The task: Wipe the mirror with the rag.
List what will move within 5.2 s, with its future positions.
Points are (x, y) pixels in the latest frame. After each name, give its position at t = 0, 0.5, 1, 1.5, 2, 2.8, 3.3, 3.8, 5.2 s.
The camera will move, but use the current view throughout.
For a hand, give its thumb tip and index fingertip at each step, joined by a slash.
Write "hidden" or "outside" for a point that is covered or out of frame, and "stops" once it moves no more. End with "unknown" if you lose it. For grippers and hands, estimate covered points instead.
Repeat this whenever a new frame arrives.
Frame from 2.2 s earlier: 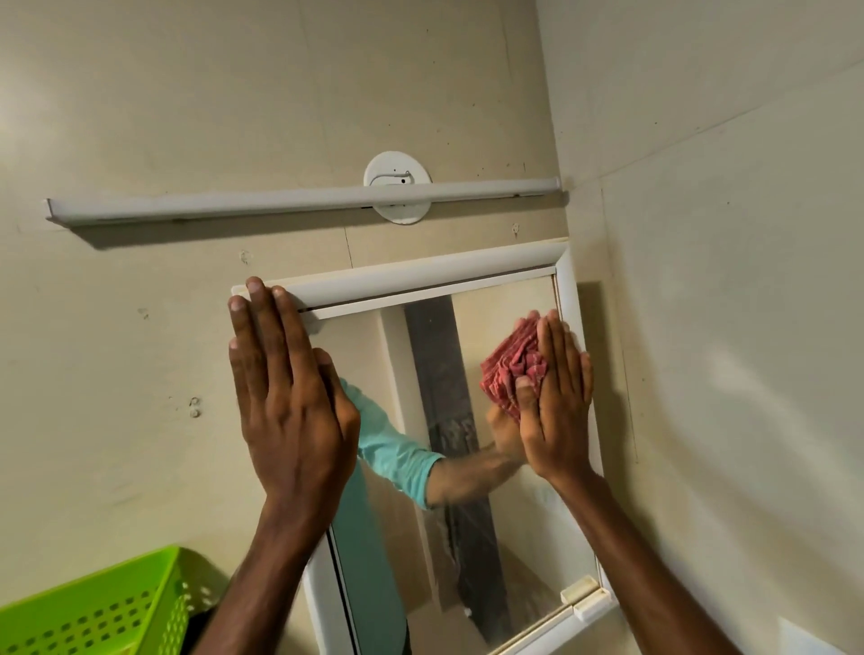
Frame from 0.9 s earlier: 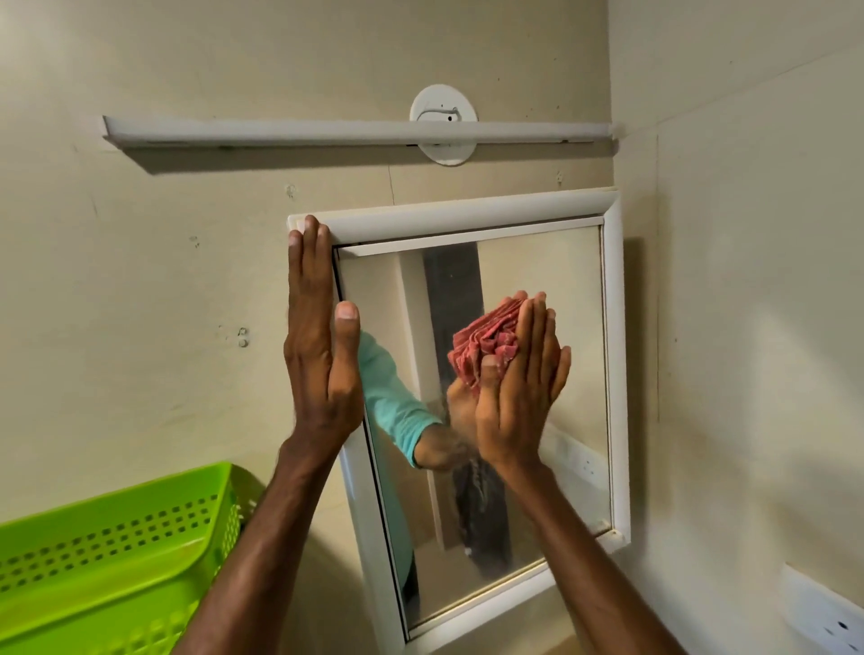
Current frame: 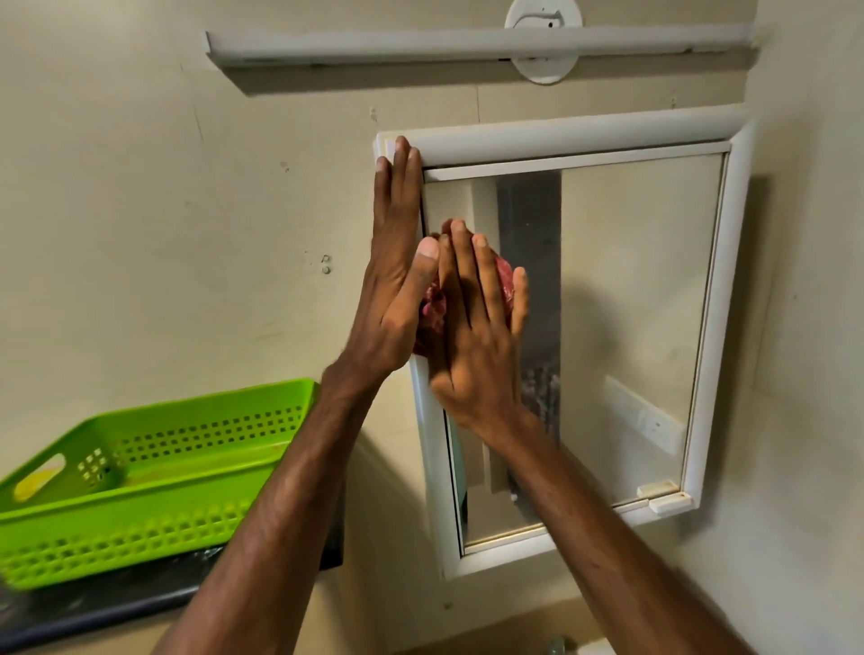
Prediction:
red checked rag: (467, 300) (452, 373) (509, 395) (555, 380) (642, 363) (669, 355) (658, 374) (672, 402) (449, 489)
left hand: (426, 239)/(407, 170) (433, 269)/(412, 204) (453, 315)/(426, 254) (458, 312)/(420, 256) (461, 314)/(424, 256) (481, 322)/(456, 258) (474, 318)/(449, 257) (473, 319)/(447, 261) (459, 331)/(441, 274)
right hand: (424, 313)/(453, 243) (419, 389)/(445, 326) (491, 410)/(515, 357) (540, 386)/(599, 355) (639, 366)/(695, 355) (668, 354)/(725, 336) (654, 372)/(711, 357) (675, 399)/(724, 385) (421, 499)/(461, 449)

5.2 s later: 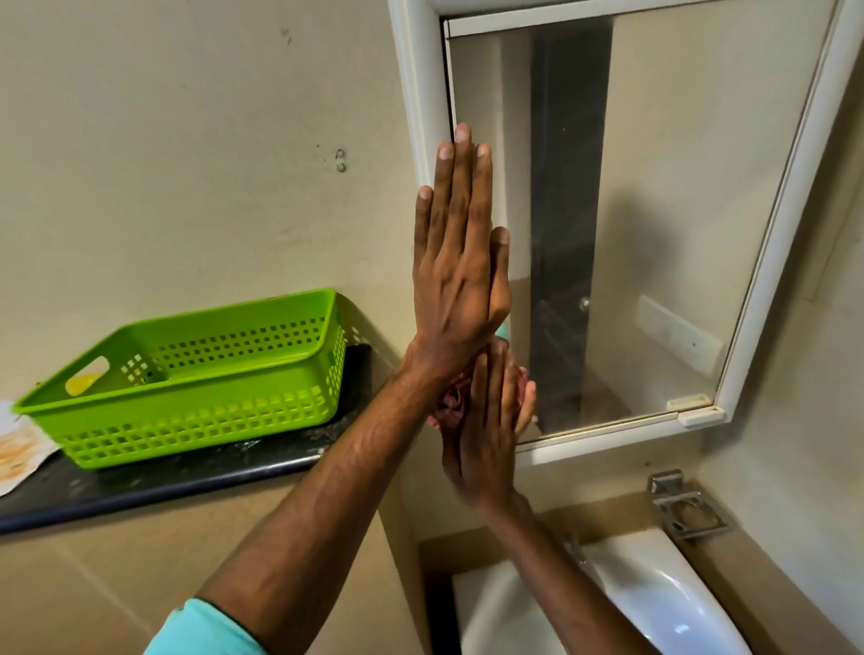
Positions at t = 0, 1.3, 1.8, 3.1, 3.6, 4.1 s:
red checked rag: (475, 394) (496, 455) (593, 410) (653, 390) (661, 410) (705, 422)
left hand: (489, 227)/(470, 159) (498, 260)/(483, 199) (510, 278)/(493, 215) (510, 287)/(498, 223) (559, 310)/(553, 242) (630, 361)/(645, 297)
right hand: (446, 404)/(488, 356) (473, 468)/(515, 417) (583, 410)/(643, 411) (663, 379)/(698, 423) (670, 404)/(680, 433) (765, 425)/(748, 425)

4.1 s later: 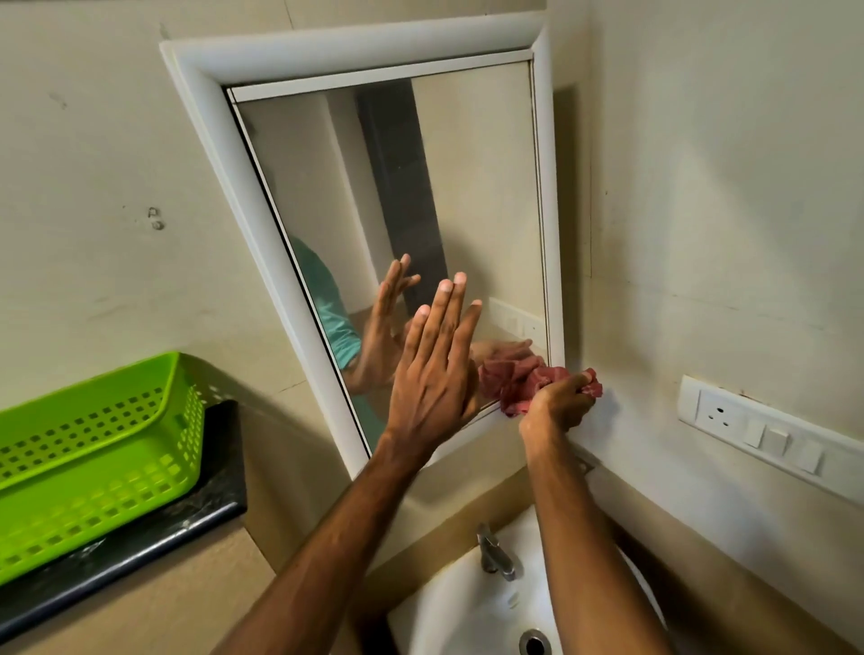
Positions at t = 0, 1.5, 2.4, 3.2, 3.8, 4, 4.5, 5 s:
red checked rag: (545, 386) (573, 356) (541, 189) (531, 51) (510, 91) (446, 122) (405, 147) (538, 41)
left hand: (467, 351)/(463, 296) (496, 371)/(503, 313) (484, 323)/(488, 254) (460, 299)/(471, 221) (420, 280)/(422, 212) (406, 244)/(399, 195) (340, 249)/(322, 173) (340, 252)/(320, 187)
right hand: (581, 376)/(574, 380) (563, 343)/(578, 351) (541, 190)/(572, 179) (531, 54)/(573, 9) (508, 99)/(534, 35) (438, 135)/(464, 71) (404, 158)/(418, 84) (541, 30)/(565, 4)

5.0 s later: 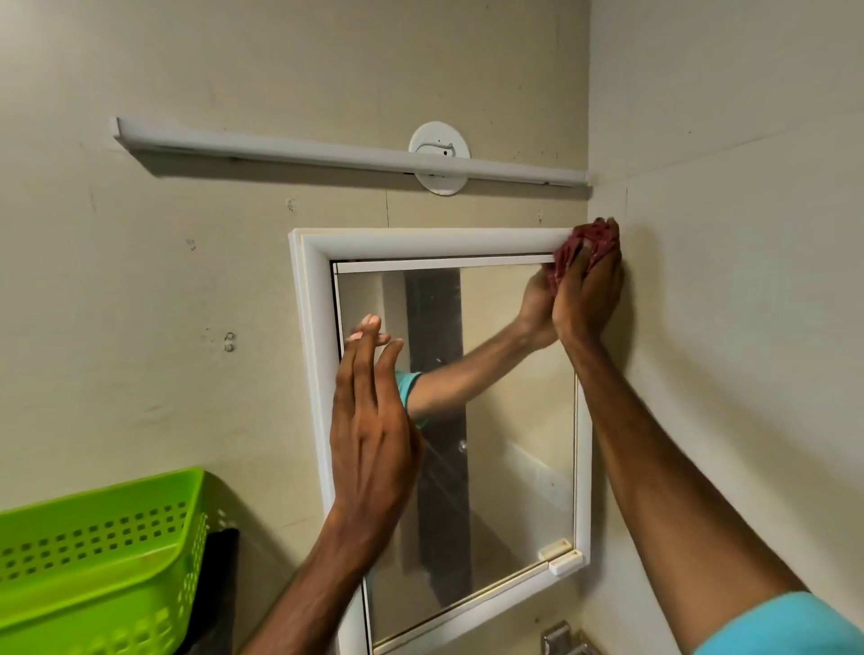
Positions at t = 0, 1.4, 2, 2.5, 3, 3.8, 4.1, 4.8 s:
red checked rag: (586, 250) (412, 271) (376, 250) (405, 424) (426, 554) (441, 280) (450, 351) (528, 385)
left hand: (393, 406)/(387, 345) (356, 377)/(326, 332) (269, 364)/(282, 318) unknown
right hand: (591, 246)/(610, 226) (396, 271)/(406, 218) (332, 232)/(420, 212) unknown

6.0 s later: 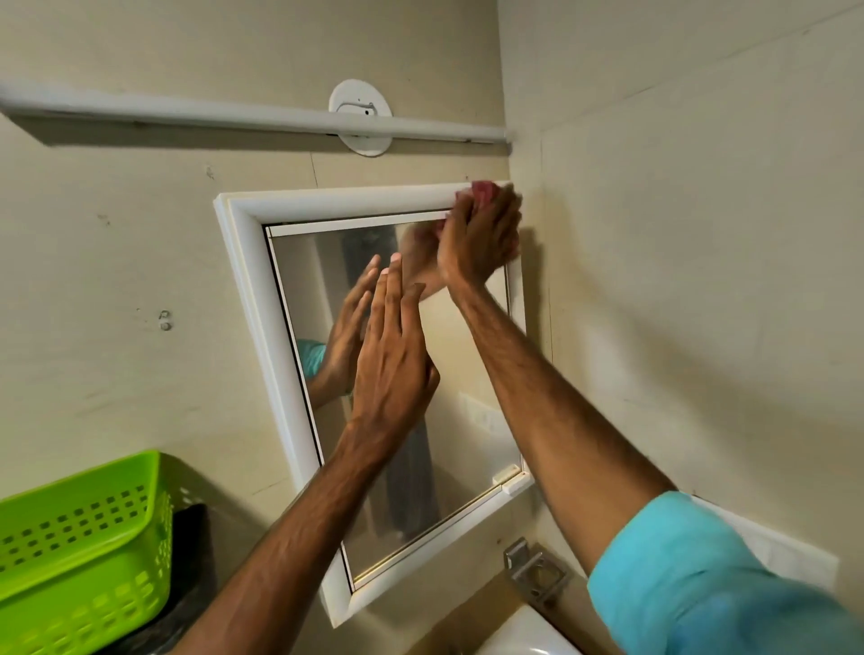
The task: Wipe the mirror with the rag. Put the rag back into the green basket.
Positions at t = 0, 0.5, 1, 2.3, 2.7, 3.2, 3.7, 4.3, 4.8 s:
red checked rag: (482, 209) (505, 339) (518, 447) (344, 589) (146, 507) outside (22, 449) (33, 490) (58, 619)
left hand: (408, 353)/(408, 274) (402, 352)/(404, 294) (481, 399)/(464, 347) (325, 604)/(308, 557) (97, 567)/(77, 479) outside outside outside outside
right hand: (472, 196)/(513, 193) (500, 334)/(532, 325) (513, 431)/(525, 440) (371, 528)/(325, 539) (132, 469)/(105, 469) (27, 362)/outside (83, 425)/(71, 405) (5, 479)/outside outside

